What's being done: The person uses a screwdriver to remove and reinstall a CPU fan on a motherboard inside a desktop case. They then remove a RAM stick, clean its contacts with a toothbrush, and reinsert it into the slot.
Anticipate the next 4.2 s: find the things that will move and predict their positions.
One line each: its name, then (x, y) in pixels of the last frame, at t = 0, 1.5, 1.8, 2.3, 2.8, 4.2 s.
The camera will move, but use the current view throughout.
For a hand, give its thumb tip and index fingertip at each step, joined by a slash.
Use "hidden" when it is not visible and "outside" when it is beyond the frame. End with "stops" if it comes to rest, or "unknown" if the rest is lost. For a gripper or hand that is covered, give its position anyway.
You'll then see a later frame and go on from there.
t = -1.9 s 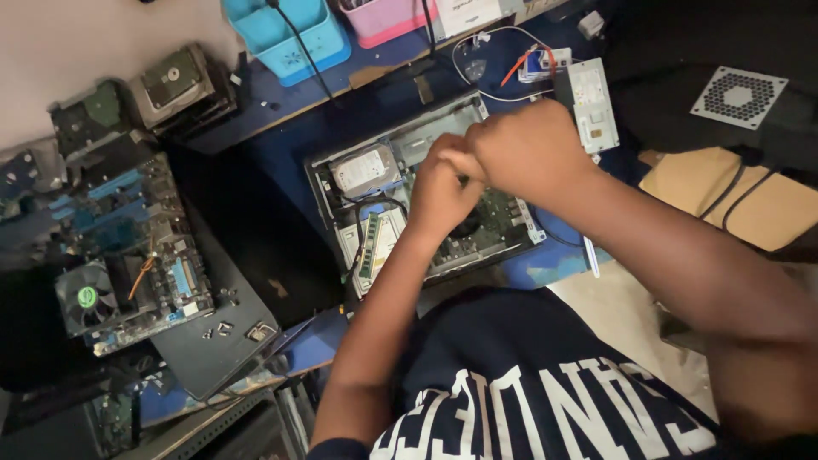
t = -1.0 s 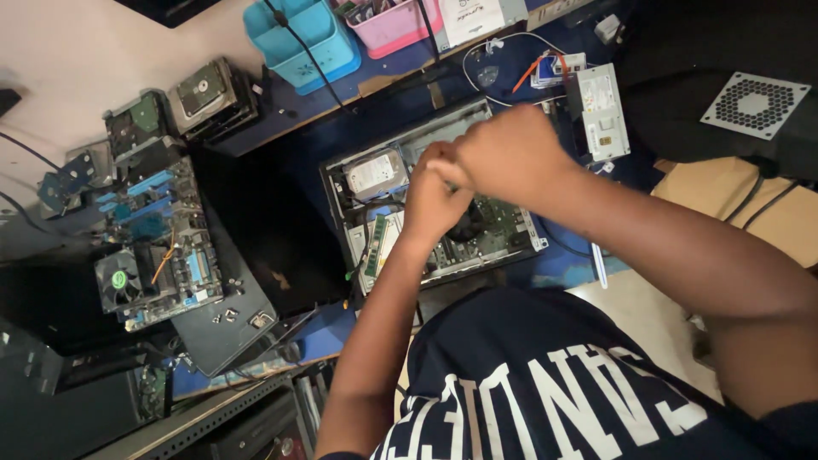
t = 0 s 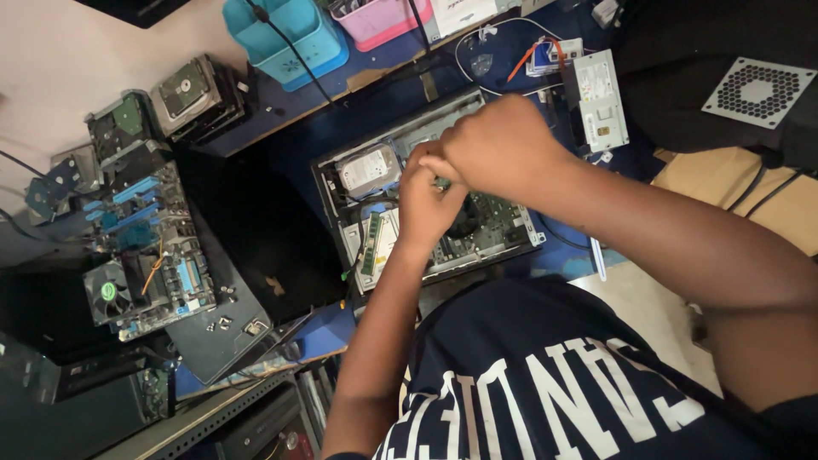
left hand: (464, 175)/(452, 169) (460, 178)/(448, 174) (461, 177)/(450, 143) (466, 186)/(462, 154) (465, 180)/(460, 150) (459, 182)/(455, 159)
right hand: (441, 167)/(472, 151) (442, 176)/(457, 163) (451, 181)/(451, 160) (451, 188)/(455, 166) (462, 183)/(460, 166) (463, 189)/(450, 170)

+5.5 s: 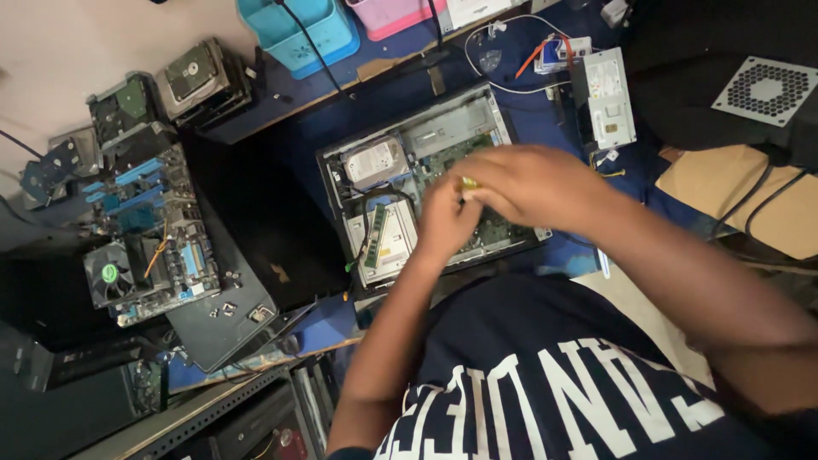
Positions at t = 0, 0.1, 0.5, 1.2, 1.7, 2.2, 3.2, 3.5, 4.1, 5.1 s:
yellow-handled screwdriver: (468, 184) (480, 197) (494, 209) (488, 203) (484, 212) (484, 207) (483, 213) (496, 211) (493, 209) (503, 206)
left hand: (477, 192)/(479, 177) (486, 207)/(489, 190) (500, 223)/(502, 203) (499, 218)/(496, 194) (494, 216)/(494, 187) (506, 214)/(500, 174) (512, 212)/(508, 170) (523, 226)/(517, 192) (521, 211)/(519, 187) (520, 217)/(517, 184)
right hand: (468, 198)/(454, 173) (484, 213)/(469, 186) (494, 225)/(488, 195) (500, 221)/(498, 193) (513, 218)/(498, 192) (492, 222)/(505, 194) (496, 230)/(495, 201) (506, 212)/(552, 202) (489, 204)/(536, 201) (511, 207)/(522, 183)

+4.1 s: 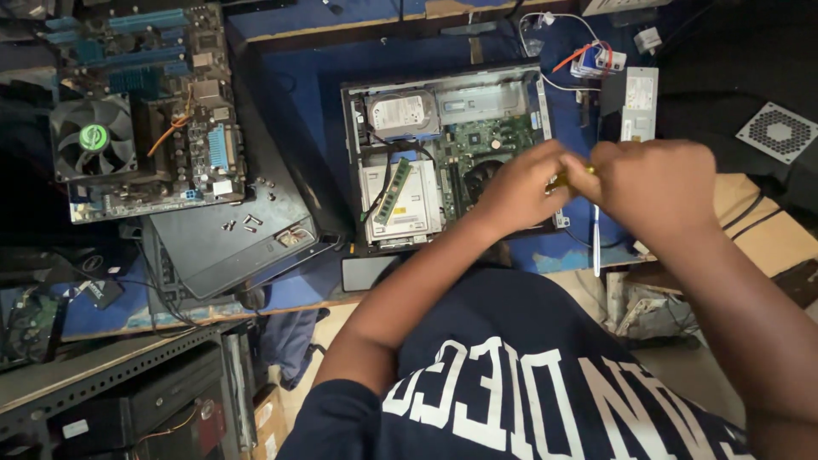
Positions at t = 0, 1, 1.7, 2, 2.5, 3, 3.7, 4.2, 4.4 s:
yellow-handled screwdriver: (562, 178) (580, 175) (603, 191) (565, 194) (555, 241) stops
white and blue toothbrush: (596, 239) (596, 239) (596, 239) (596, 239) (599, 225) (596, 223) (546, 249) (555, 242) (541, 261)
green RAM stick: (392, 192) (392, 192) (394, 186) (397, 184) (395, 187) (413, 191) (502, 198) (525, 220) (521, 214)
left hand: (571, 190)/(580, 165) (581, 192)/(586, 159) (392, 201)/(394, 196) (403, 197)/(395, 194) (394, 191)/(388, 190) (414, 188)/(412, 182) (498, 198)/(497, 192) (522, 209)/(525, 206) (515, 209)/(518, 212)
right hand: (565, 170)/(613, 176) (586, 177)/(604, 156) (624, 223)/(641, 219) (563, 222)/(579, 209) (587, 225)/(603, 225) (586, 231)/(600, 226) (547, 251)/(557, 254) (545, 248)/(584, 252) (545, 252)/(576, 251)

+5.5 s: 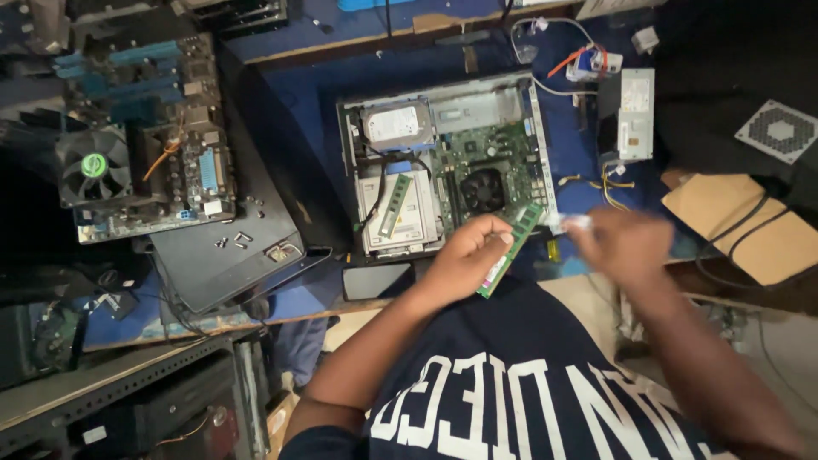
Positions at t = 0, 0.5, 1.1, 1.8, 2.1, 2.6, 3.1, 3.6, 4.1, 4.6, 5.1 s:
white and blue toothbrush: (575, 224) (545, 266) (567, 236) (531, 281) (545, 270) (607, 192) (600, 185) (600, 175) (569, 250) (586, 219) (595, 209)
green RAM stick: (510, 250) (506, 241) (502, 247) (506, 243) (510, 249) (524, 260) (545, 253) (529, 223) (504, 208) (522, 227) (522, 241)
left hand: (510, 240)/(514, 243) (503, 232)/(506, 233) (499, 238)/(500, 241) (505, 238)/(507, 241) (509, 242)/(511, 245) (526, 249)/(528, 250) (535, 249)/(559, 237) (531, 235)/(527, 229) (499, 210)/(498, 217) (515, 226)/(515, 234) (516, 240)/(512, 248)
right hand: (554, 233)/(580, 242) (548, 263)/(573, 258) (566, 239)/(574, 244) (540, 265)/(559, 264) (549, 260)/(571, 256) (596, 206)/(605, 216) (552, 231)/(539, 241) (538, 216)/(535, 216) (544, 254)/(571, 250) (550, 233)/(582, 236) (560, 223)/(587, 226)

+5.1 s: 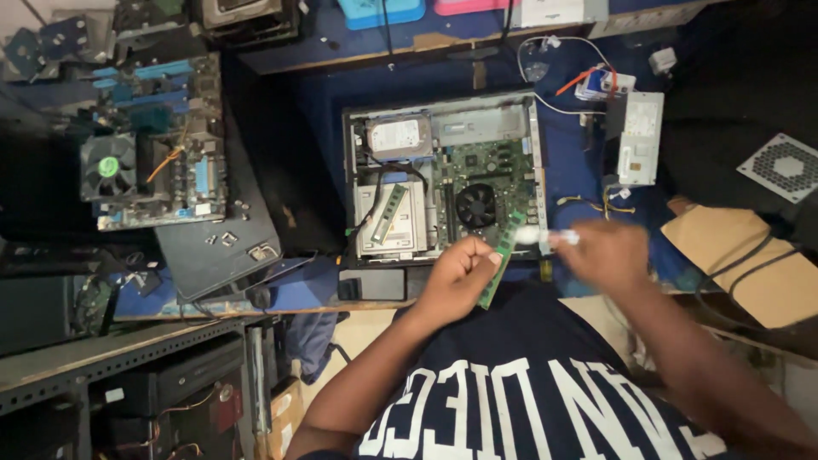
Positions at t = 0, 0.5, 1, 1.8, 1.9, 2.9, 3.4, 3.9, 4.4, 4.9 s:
white and blue toothbrush: (560, 236) (538, 260) (584, 205) (532, 269) (540, 259) (553, 235) (557, 247) (550, 240) (597, 233) (597, 207)
green RAM stick: (502, 259) (495, 259) (501, 261) (496, 249) (500, 253) (493, 248) (489, 249) (493, 271) (468, 258) (462, 245)
left hand: (495, 259)/(492, 266) (490, 261)/(488, 268) (492, 262)/(492, 269) (490, 249)/(489, 255) (493, 254)/(492, 260) (484, 251)/(483, 258) (485, 251)/(482, 259) (490, 271)/(487, 276) (462, 261)/(463, 264) (461, 259)/(459, 248)
right hand: (545, 245)/(573, 250) (535, 256)/(553, 250) (574, 206)/(591, 227) (523, 272)/(554, 263) (527, 266)/(555, 259) (545, 237)/(558, 243) (541, 250)/(565, 239) (539, 240)/(555, 236) (588, 237)/(602, 227) (559, 233)/(564, 227)

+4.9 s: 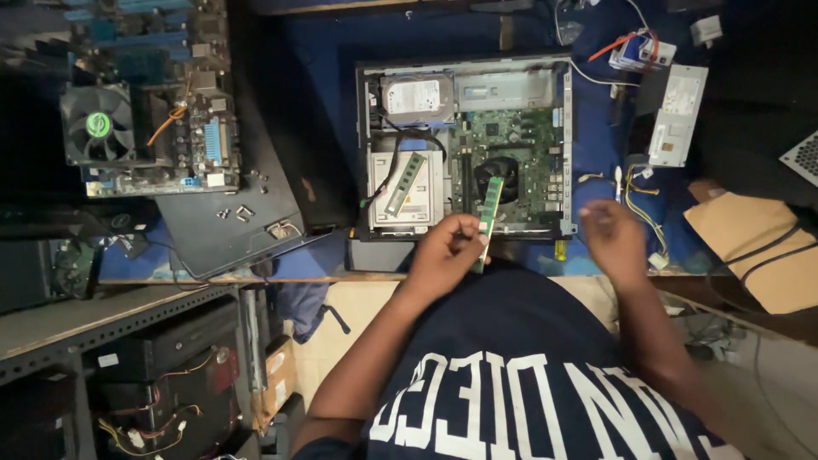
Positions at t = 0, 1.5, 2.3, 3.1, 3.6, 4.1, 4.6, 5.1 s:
green RAM stick: (487, 224) (467, 187) stops
left hand: (485, 238)/(483, 226) (456, 228)/(458, 218) (455, 221)/(457, 216) stops
right hand: (579, 212)/(584, 206) (482, 177)/(483, 147) (478, 165)/(487, 155) (444, 155)/(462, 153) (470, 157)/(489, 157) stops

